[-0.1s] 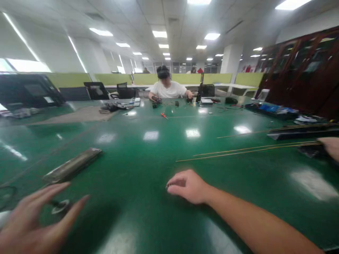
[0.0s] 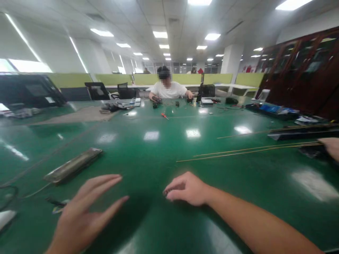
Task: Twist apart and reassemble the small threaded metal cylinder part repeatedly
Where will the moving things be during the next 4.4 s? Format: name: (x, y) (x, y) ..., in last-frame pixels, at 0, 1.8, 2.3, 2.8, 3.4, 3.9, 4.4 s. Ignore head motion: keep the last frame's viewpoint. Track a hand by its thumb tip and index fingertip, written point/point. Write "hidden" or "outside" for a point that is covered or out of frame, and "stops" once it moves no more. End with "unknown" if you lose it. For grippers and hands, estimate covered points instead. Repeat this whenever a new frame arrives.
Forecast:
small threaded metal cylinder part: (59, 206) (59, 206) hidden hidden (168, 180) (169, 185) (168, 185)
right hand: (165, 199)/(162, 195) (171, 219)/(163, 204) (171, 220)/(163, 204) (171, 205)/(167, 194) (178, 184)/(175, 167) (177, 190)/(173, 182) (175, 188)/(171, 185)

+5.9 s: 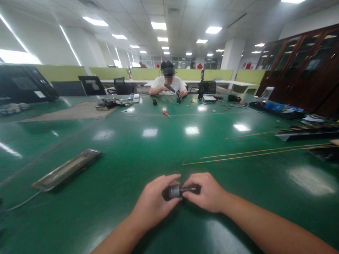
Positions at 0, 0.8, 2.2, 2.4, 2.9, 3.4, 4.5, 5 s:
small threaded metal cylinder part: (177, 191) (177, 191) (176, 189) (176, 190) (176, 190) (175, 188) (173, 185) (172, 185)
left hand: (177, 197)/(181, 178) (177, 196)/(180, 178) (174, 195)/(179, 178) (175, 194)/(179, 178) (174, 194)/(179, 177) (173, 192)/(177, 176) (170, 189)/(175, 174) (170, 188)/(174, 173)

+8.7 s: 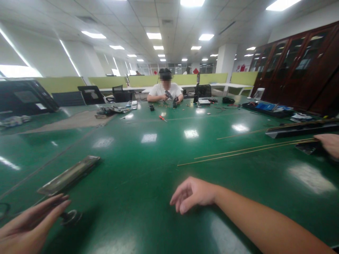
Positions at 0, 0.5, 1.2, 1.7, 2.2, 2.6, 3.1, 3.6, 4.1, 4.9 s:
small threaded metal cylinder part: (69, 217) (116, 192) (154, 171) (173, 187) stops
right hand: (181, 216)/(171, 206) (182, 218)/(171, 206) (181, 183)/(177, 169) (182, 189)/(177, 178) (179, 191)/(175, 187) (178, 191)/(176, 188) stops

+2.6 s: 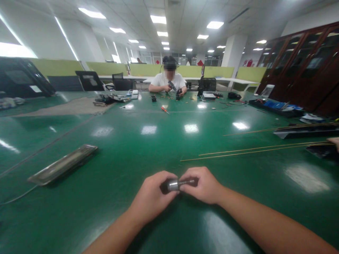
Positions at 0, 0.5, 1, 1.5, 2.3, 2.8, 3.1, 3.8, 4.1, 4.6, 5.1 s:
small threaded metal cylinder part: (176, 185) (175, 185) (175, 184) (175, 184) (174, 184) (174, 184) (174, 183) (173, 183) (173, 182) (172, 181) (170, 180)
right hand: (181, 188)/(179, 185) (182, 187)/(179, 185) (182, 187)/(180, 185) (183, 186)/(181, 184) (183, 186)/(181, 184) (183, 186)/(181, 184) (183, 186)/(182, 184) (183, 184)/(183, 182) (183, 183)/(183, 181) (184, 181)/(185, 180) (184, 181)/(186, 179)

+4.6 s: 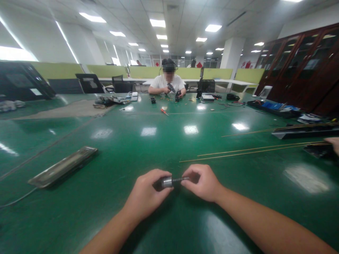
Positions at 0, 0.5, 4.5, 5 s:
small threaded metal cylinder part: (171, 182) (169, 181) (38, 228) hidden
right hand: (183, 182)/(183, 181) (183, 182)/(184, 180) (181, 213)/(171, 200) (181, 214)/(171, 200)

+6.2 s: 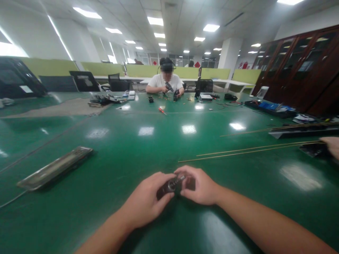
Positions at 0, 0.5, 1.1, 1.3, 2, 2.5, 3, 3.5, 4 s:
left hand: (170, 194)/(178, 182) (171, 194)/(176, 178) (172, 192)/(175, 178) (172, 192)/(175, 178) (171, 191)/(174, 177) (170, 190)/(173, 176) (170, 189)/(173, 176) (170, 189)/(173, 180) (169, 188)/(172, 180)
right hand: (183, 195)/(175, 175) (181, 193)/(176, 182) (180, 191)/(177, 186) (180, 191)/(178, 187) (180, 189)/(178, 186) (180, 188)/(178, 185) (180, 188)/(178, 185) stops

